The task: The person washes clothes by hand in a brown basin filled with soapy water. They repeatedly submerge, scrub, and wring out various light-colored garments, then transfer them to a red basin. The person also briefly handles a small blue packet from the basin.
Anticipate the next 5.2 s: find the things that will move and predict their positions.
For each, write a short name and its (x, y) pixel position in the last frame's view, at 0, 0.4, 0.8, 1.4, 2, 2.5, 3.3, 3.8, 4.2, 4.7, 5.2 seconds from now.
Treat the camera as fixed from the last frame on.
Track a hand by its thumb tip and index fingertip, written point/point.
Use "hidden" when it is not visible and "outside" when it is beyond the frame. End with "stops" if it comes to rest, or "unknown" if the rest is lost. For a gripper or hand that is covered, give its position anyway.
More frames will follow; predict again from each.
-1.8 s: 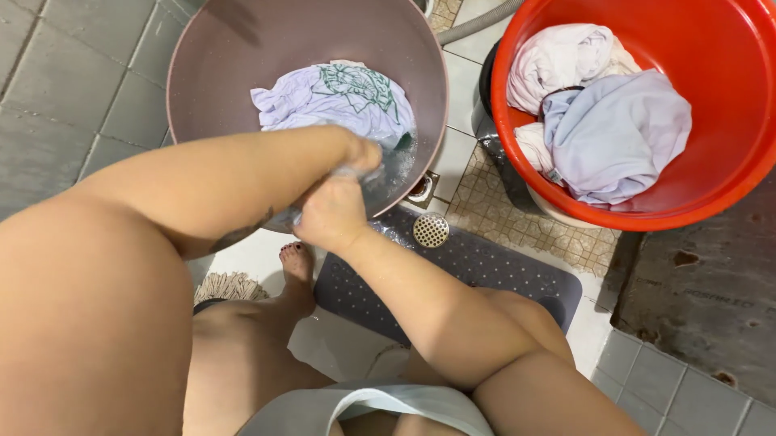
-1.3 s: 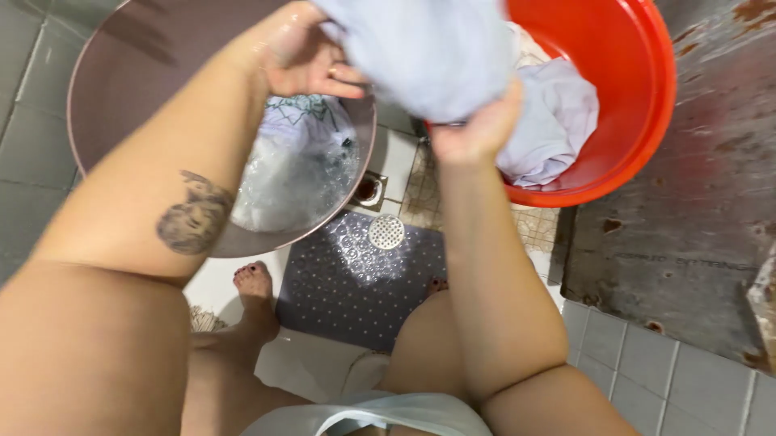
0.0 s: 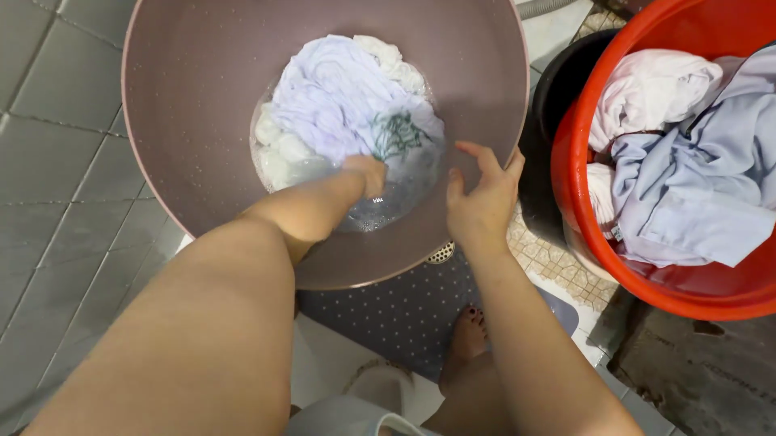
white garment with black pattern: (390, 61) (390, 61) (390, 61) (390, 61) (390, 61) (345, 95) (344, 112) (343, 111) (373, 141) (367, 162) (344, 90)
lavender shirt with green print: (352, 109) (342, 124) (331, 134) (359, 155) (353, 197) (351, 214) stops
left hand: (378, 188)/(374, 182) (402, 175)/(416, 130) (384, 210)/(380, 195) (352, 136)/(342, 92) (401, 202)/(396, 200) (395, 191)/(406, 160) (382, 185)/(377, 168) (405, 167)/(386, 143) (383, 128)/(375, 106) (386, 123)/(363, 90) unknown
right hand: (453, 173)/(460, 144) (447, 178)/(458, 150) (449, 179)/(456, 150) (449, 177)/(455, 147) (449, 175)/(456, 145) (448, 174)/(457, 144) (451, 172)/(458, 144) (449, 172)/(454, 144) (454, 173)/(459, 144) (448, 161)/(487, 106) (397, 146)/(403, 116)

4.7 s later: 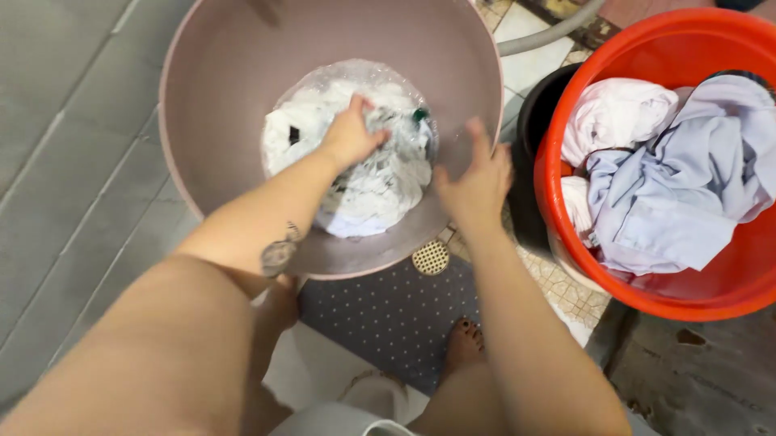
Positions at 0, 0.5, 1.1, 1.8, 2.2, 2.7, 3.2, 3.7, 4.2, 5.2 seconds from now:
white garment with black pattern: (370, 163) (356, 91) (350, 126) (316, 159) (318, 174) (410, 191) (690, 164) (638, 156) stops
white garment: hidden hidden hidden hidden hidden hidden hidden (364, 124) (348, 99) (310, 64)
right hand: (441, 168)/(475, 119) (396, 155)/(402, 129) (369, 125)/(380, 75) (371, 122)/(361, 116) (292, 216)/(302, 205) (348, 227)/(349, 209) (681, 185)/(644, 158) (430, 186)/(418, 165) (317, 112)/(311, 110) outside

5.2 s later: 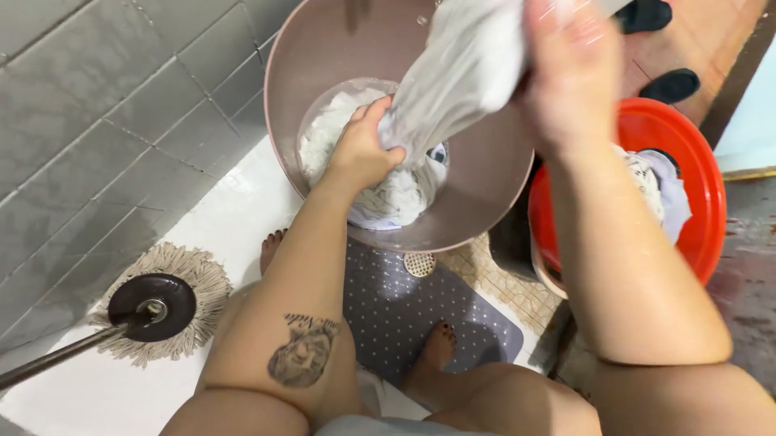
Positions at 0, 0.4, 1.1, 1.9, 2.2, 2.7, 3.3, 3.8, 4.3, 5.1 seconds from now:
white garment: (455, 73) (489, 124) (487, 113) (466, 121) (425, 132) (372, 151) (369, 175) (395, 164) (480, 85) (413, 118)
left hand: (401, 143)/(393, 89) (420, 109)/(418, 121) (411, 148)/(404, 122) (429, 130)/(424, 123) (361, 83)/(359, 88) (371, 133)/(359, 121) (367, 139)/(355, 126) (395, 150)/(369, 123) (427, 146)/(419, 112) (344, 75)/(402, 73)
right hand: (541, 14)/(523, 32) (571, 81)/(560, 75) (629, 63)/(592, 67) (516, 90)/(506, 76) (497, 97)/(499, 84) (354, 174)/(364, 154) (360, 143)/(374, 133) (392, 109)/(400, 126) unknown

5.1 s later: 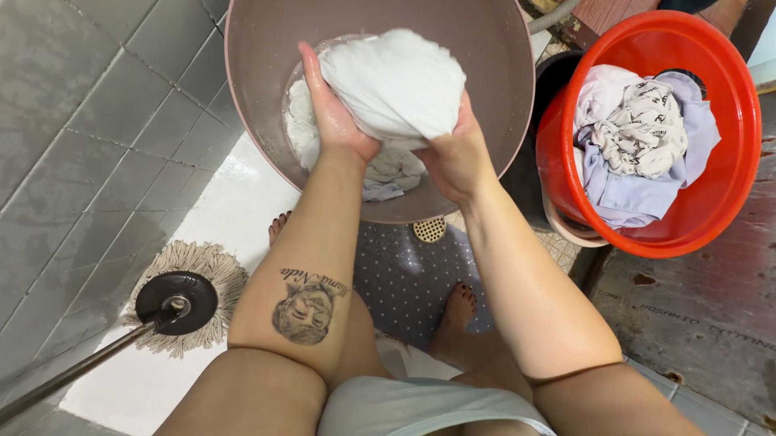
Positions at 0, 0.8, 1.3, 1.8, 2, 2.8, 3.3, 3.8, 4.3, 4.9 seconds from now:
white garment: (394, 87) (386, 158) (410, 143) (610, 113) (595, 118) stops
small white garment: hidden hidden hidden (405, 181) (405, 181) (360, 188) (381, 82) (420, 77) (371, 150) (361, 140)
left hand: (306, 52)/(371, 38) (405, 82)/(420, 110) (422, 147)/(417, 140) (429, 95)/(444, 108) (433, 111)/(436, 114) (353, 105)/(346, 94) (384, 113)/(350, 49) (351, 59)/(340, 56) (342, 121)/(309, 73) (343, 132)/(318, 98)
right hand: (411, 129)/(431, 73) (371, 174)/(387, 168) (363, 213)/(347, 205) (604, 116)/(652, 114) (564, 113)/(639, 84) (350, 168)/(354, 160) (391, 48)/(385, 56) (493, 47)/(511, 37) (385, 133)/(376, 122) (363, 168)/(371, 168)

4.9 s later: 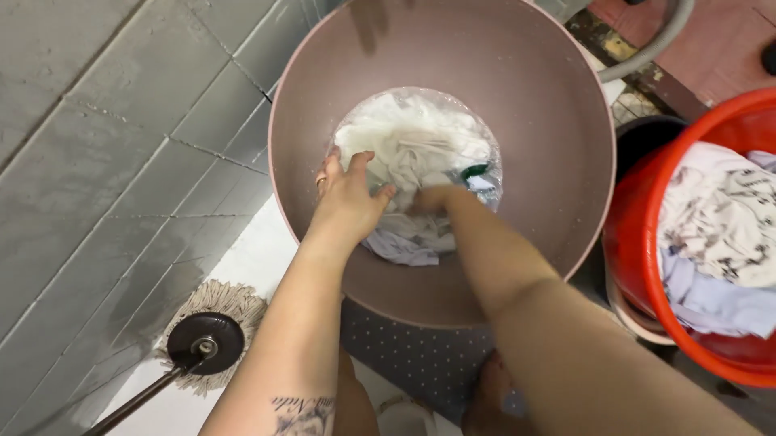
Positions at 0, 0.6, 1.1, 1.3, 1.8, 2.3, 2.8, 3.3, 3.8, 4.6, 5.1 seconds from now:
small white garment: (412, 176) (498, 138) (444, 150) (454, 174) (426, 200) (447, 219) outside outside stops
white shirt with black tag: (394, 121) (394, 121) (394, 121) (394, 121) (394, 121) (394, 121) (394, 121) (394, 121) (396, 134) (476, 119) (430, 175)
left hand: (393, 191)/(370, 152) (451, 172)/(447, 132) (385, 117)/(442, 114) (439, 138)/(447, 121) (440, 150)/(449, 191) (477, 212)/(458, 218) (481, 198)/(479, 210) (427, 202)/(423, 206) (417, 186)/(416, 180) outside (402, 120)/(397, 112)
right hand: (411, 210)/(419, 208) (600, 126)/(553, 122) (506, 157)/(494, 126) (504, 161)/(458, 150) (400, 254)/(408, 249) (404, 272)/(401, 263) outside (505, 235)/(511, 230) (507, 212)/(512, 216) (433, 220)/(481, 164) (541, 198)/(554, 170)

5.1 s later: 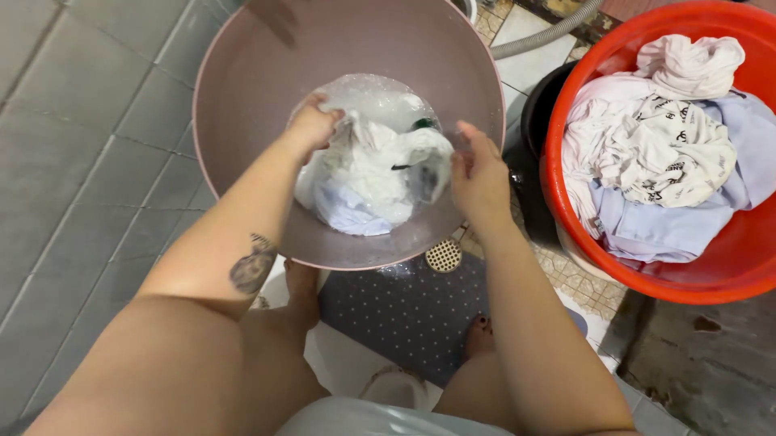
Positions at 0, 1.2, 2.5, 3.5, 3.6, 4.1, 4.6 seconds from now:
white shirt with black tag: (370, 157) (373, 146) (224, 100) (198, 156) (157, 166) (181, 202) (262, 194)
left hand: (342, 114)/(339, 109) (370, 160)/(372, 140) (293, 104)/(327, 79) (311, 111)/(347, 98) (326, 115)/(365, 109) (375, 122)/(395, 138) (380, 128)/(398, 138)
right hand: (456, 153)/(462, 125) (396, 167)/(397, 166) (395, 126)/(417, 98) (384, 117)/(392, 103) (358, 130)/(365, 125) (356, 252)/(345, 248) (353, 249)/(347, 238)

